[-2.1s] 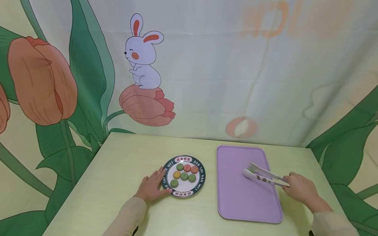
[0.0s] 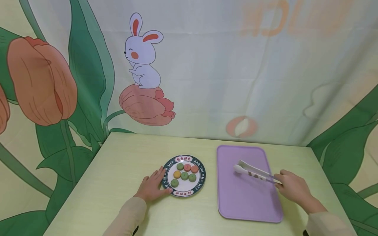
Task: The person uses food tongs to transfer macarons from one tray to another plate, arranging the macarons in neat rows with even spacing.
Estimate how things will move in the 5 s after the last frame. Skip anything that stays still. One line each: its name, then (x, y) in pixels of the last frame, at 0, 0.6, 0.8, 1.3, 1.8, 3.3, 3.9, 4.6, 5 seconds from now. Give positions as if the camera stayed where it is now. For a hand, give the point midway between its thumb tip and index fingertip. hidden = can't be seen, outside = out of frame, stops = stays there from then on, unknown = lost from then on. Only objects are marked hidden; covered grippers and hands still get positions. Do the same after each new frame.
white food tongs: (259, 174) (253, 173) (250, 173) (245, 174) (240, 174) (224, 179) (217, 180) (210, 182) (207, 183)
green macaron: (242, 165) (235, 165) (232, 165) (226, 167) (221, 167) (205, 174) (197, 175) (191, 179) (187, 181)
right hand: (261, 176) (256, 174) (254, 175) (249, 175) (245, 175) (230, 176) (224, 177) (218, 179) (215, 179)

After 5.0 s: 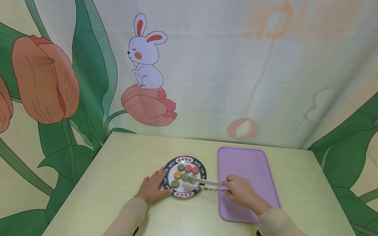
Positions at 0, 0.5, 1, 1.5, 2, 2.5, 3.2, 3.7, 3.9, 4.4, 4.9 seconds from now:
white food tongs: (207, 185) (205, 185) (203, 185) (202, 185) (203, 185) (210, 181) (217, 181) (224, 181) (227, 181) (233, 181) (240, 179)
right hand: (216, 181) (213, 180) (211, 180) (210, 180) (212, 179) (218, 177) (224, 179) (230, 180) (233, 181) (239, 181) (244, 181)

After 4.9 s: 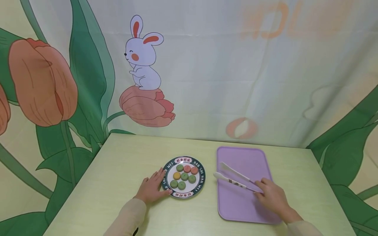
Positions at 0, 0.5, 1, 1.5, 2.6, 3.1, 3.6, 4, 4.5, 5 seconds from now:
white food tongs: (239, 179) (245, 177) (252, 176) (258, 178) (271, 178) (276, 179) (280, 178) (283, 179) (285, 178) (287, 178)
right hand: (243, 180) (248, 180) (254, 180) (259, 182) (269, 184) (273, 185) (277, 185) (279, 186) stops

